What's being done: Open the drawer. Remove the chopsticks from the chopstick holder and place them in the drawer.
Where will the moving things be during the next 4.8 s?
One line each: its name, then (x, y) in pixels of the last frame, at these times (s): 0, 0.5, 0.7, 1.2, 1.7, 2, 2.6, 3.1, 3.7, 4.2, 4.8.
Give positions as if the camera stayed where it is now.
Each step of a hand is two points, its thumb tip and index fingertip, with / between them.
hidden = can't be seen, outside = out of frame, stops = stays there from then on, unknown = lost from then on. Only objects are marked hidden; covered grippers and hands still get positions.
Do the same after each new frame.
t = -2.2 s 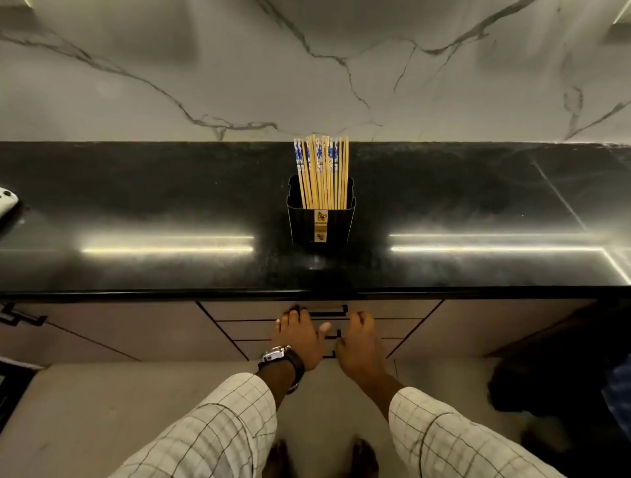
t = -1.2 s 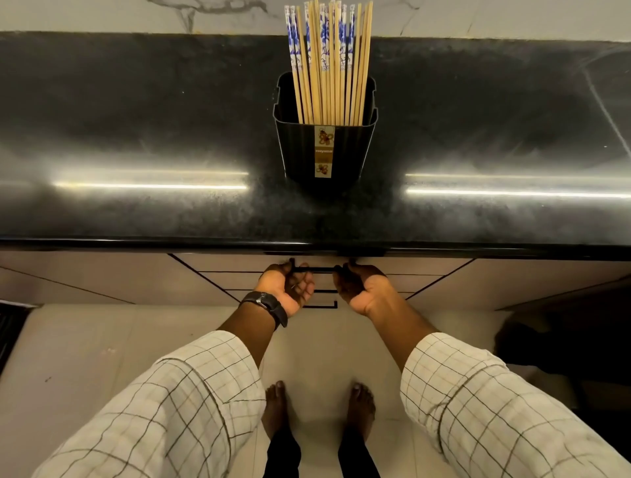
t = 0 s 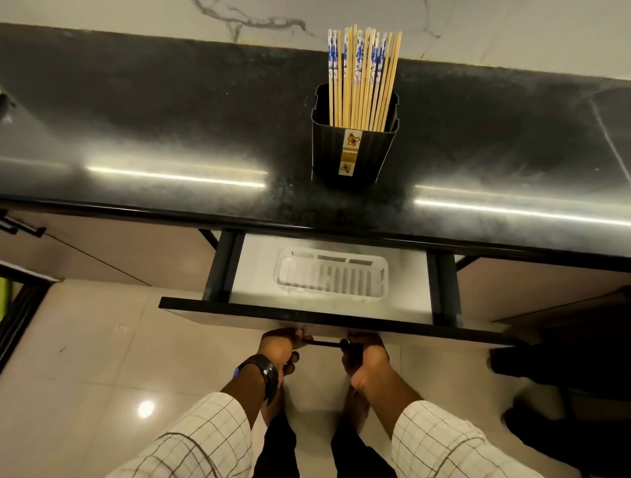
kitchen drawer with black handle: (331, 296) (331, 303) (330, 302) (334, 280) stops
bunch of blue-patterned wooden chopsticks: hidden hidden hidden hidden (385, 96) (384, 91) outside (298, 202) (319, 288) (322, 288) (328, 285)
left hand: (298, 336)/(309, 340) (306, 362)/(309, 366) (320, 359)/(306, 376) (328, 207)/(329, 214) (329, 88)/(335, 86) (329, 99)/(337, 95) (388, 36)/(390, 18) (305, 193)/(307, 190) (322, 280)/(322, 279) (299, 281)/(301, 277) (296, 276)/(303, 279)
right hand: (349, 333)/(349, 337) (346, 356)/(344, 359) (345, 365)/(339, 367) (377, 223)/(370, 225) (390, 72)/(402, 53) (385, 72)/(386, 68) outside (389, 246)/(388, 240) (349, 289)/(344, 288) (359, 288)/(347, 288) (362, 284)/(353, 284)

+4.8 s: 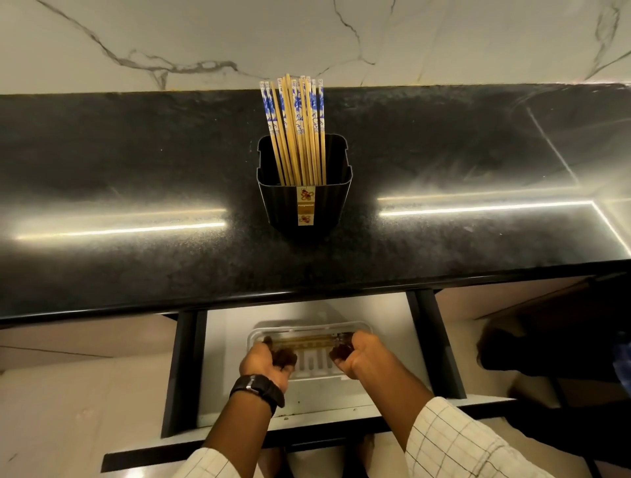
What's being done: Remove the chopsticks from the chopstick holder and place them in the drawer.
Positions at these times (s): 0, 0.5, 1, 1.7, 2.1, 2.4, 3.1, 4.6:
bunch of blue-patterned wooden chopsticks: hidden (318, 143) (318, 143) (316, 141) (341, 48) (340, 150) (297, 359) (304, 387)
left hand: (271, 340)/(280, 340) (258, 288)/(266, 287) (253, 166)/(266, 160) (262, 137)/(272, 132) (275, 148)/(288, 149) (267, 159)/(285, 163) (266, 352)/(270, 347) (240, 172)/(265, 177)
right hand: (344, 337)/(334, 338) (334, 282)/(325, 283) (329, 136)/(328, 132) (308, 115)/(310, 109) (360, 16)/(365, 5) (388, 131)/(391, 129) (333, 355)/(327, 351) (326, 162)/(321, 159)

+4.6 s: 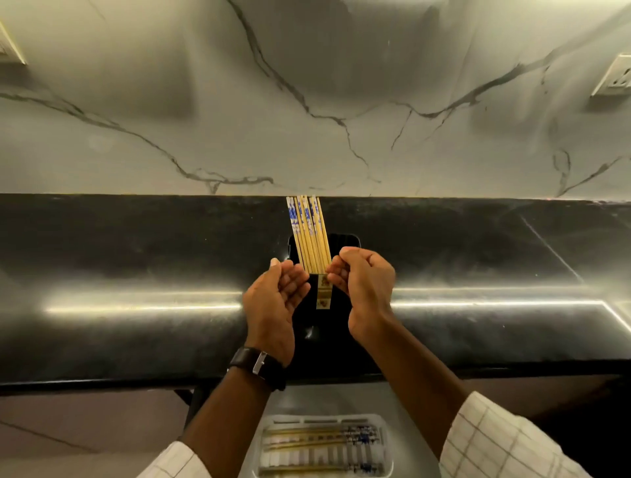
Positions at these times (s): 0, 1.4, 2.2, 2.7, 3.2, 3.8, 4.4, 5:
bunch of blue-patterned wooden chopsticks: (321, 241) (324, 241) (340, 193) (362, 236) (299, 264) (274, 306) (290, 423) (320, 456)
left hand: (278, 262)/(296, 266) (307, 273)/(313, 272) (339, 232)/(343, 221) (339, 281)/(347, 281) (299, 249)/(308, 239) (273, 295)/(279, 284) (267, 406)/(277, 402) (288, 449)/(290, 443)
right hand: (345, 256)/(340, 254) (317, 226)/(317, 225) (339, 191)/(336, 183) (398, 188)/(396, 189) (361, 276)/(371, 276) (360, 336)/(330, 336) (349, 440)/(347, 437) (360, 449)/(347, 443)

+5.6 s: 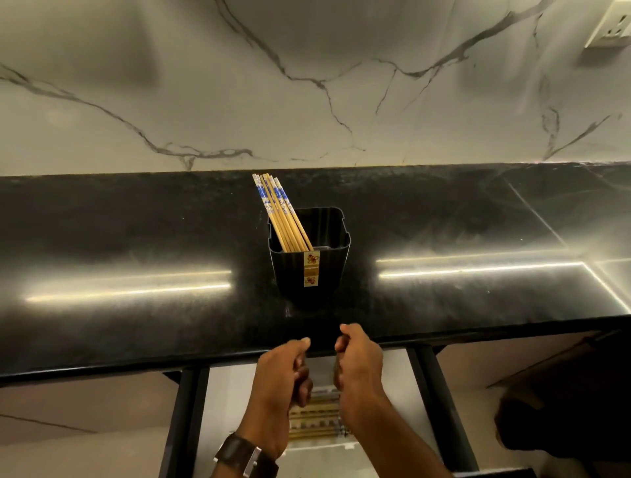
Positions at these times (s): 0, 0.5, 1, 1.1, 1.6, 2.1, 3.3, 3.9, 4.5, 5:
bunch of blue-patterned wooden chopsticks: hidden (290, 215) (294, 218) (296, 219) (301, 166) (317, 206) (282, 276) (320, 366) (311, 394) (314, 417)
left hand: (306, 342)/(302, 371) (281, 235)/(286, 224) (273, 235)/(275, 219) (274, 235)/(274, 220) (281, 228)/(280, 211) (322, 246)/(338, 255) (289, 263)/(307, 268) (335, 368)/(335, 378) (334, 391)/(331, 410) (283, 417)/(286, 429)
right hand: (343, 330)/(338, 349) (309, 202)/(312, 195) (276, 208)/(283, 199) (279, 205)/(286, 196) (296, 149)/(299, 138) (320, 189)/(322, 180) (317, 302)/(336, 264) (347, 300)/(348, 283) (346, 357)/(344, 349) (348, 406)/(349, 407)

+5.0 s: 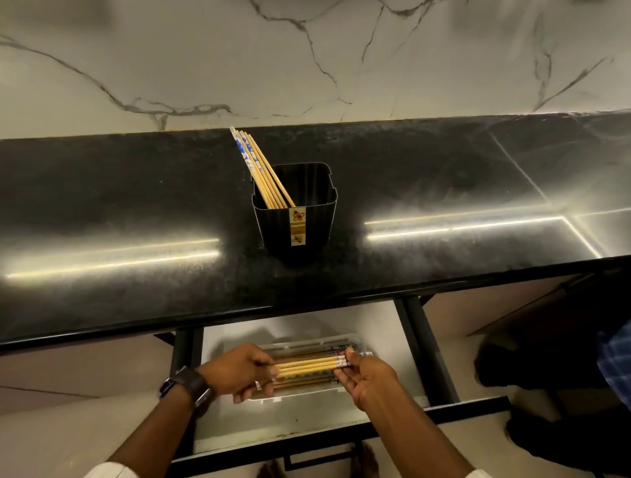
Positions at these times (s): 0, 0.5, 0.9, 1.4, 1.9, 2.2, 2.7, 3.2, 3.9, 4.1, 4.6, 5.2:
bunch of blue-patterned wooden chopsticks: hidden hidden hidden hidden hidden (267, 171) (269, 174) (266, 81) (336, 172) (295, 217) (258, 236) (281, 340)
left hand: (278, 368)/(281, 378) (262, 375)/(266, 369) (260, 362)/(267, 360) (281, 330)/(282, 341) (241, 222)/(272, 212) (264, 200)/(267, 180) (277, 219)/(280, 197) (276, 163)/(253, 124) (328, 207)/(340, 218) (289, 193)/(307, 190) (252, 223)/(266, 216) (259, 325)/(265, 321)
right hand: (340, 355)/(340, 356) (348, 367)/(340, 365) (343, 349)/(329, 351) (337, 323)/(323, 328) (308, 200)/(296, 203) (281, 154)/(282, 139) (256, 165)/(257, 155) (270, 69)/(264, 47) outside (438, 111)/(439, 114) (318, 279)/(311, 276) (338, 350)/(330, 345)

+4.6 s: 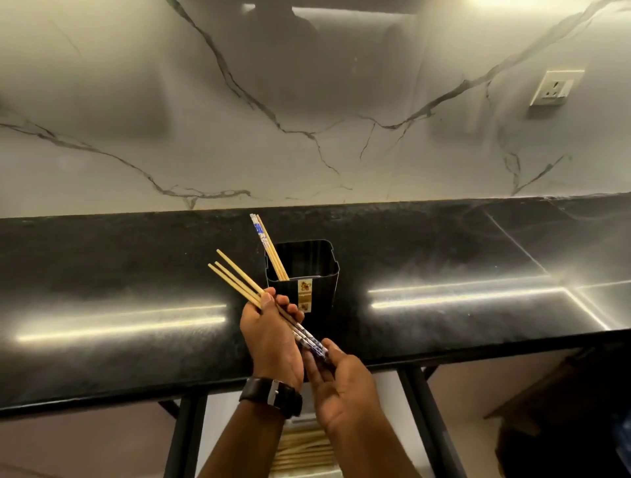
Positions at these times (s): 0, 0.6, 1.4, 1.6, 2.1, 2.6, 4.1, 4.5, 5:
bunch of blue-patterned wooden chopsticks: (271, 307) (285, 411) (303, 444) (310, 449) hidden hidden hidden hidden hidden
bunch of blue-patterned wooden chopsticks: (271, 250) (271, 250) (271, 250) (271, 250) (271, 250) (271, 251) (260, 251) (241, 281) (251, 314)
left hand: (266, 296)/(278, 290) (264, 394)/(270, 391) (277, 444)/(287, 444) (267, 414)/(275, 430) (260, 304)/(280, 321) (274, 280)/(279, 261) (248, 232)/(267, 228) (230, 264)/(242, 257) (242, 297)/(257, 290)
right hand: (322, 349)/(315, 345) (341, 425)/(333, 419) (347, 429)/(333, 433) (353, 412)/(346, 417) (317, 271)/(307, 293) (257, 237)/(272, 212) (377, 248)/(374, 247) (333, 299)/(333, 297) (285, 333)/(280, 338)

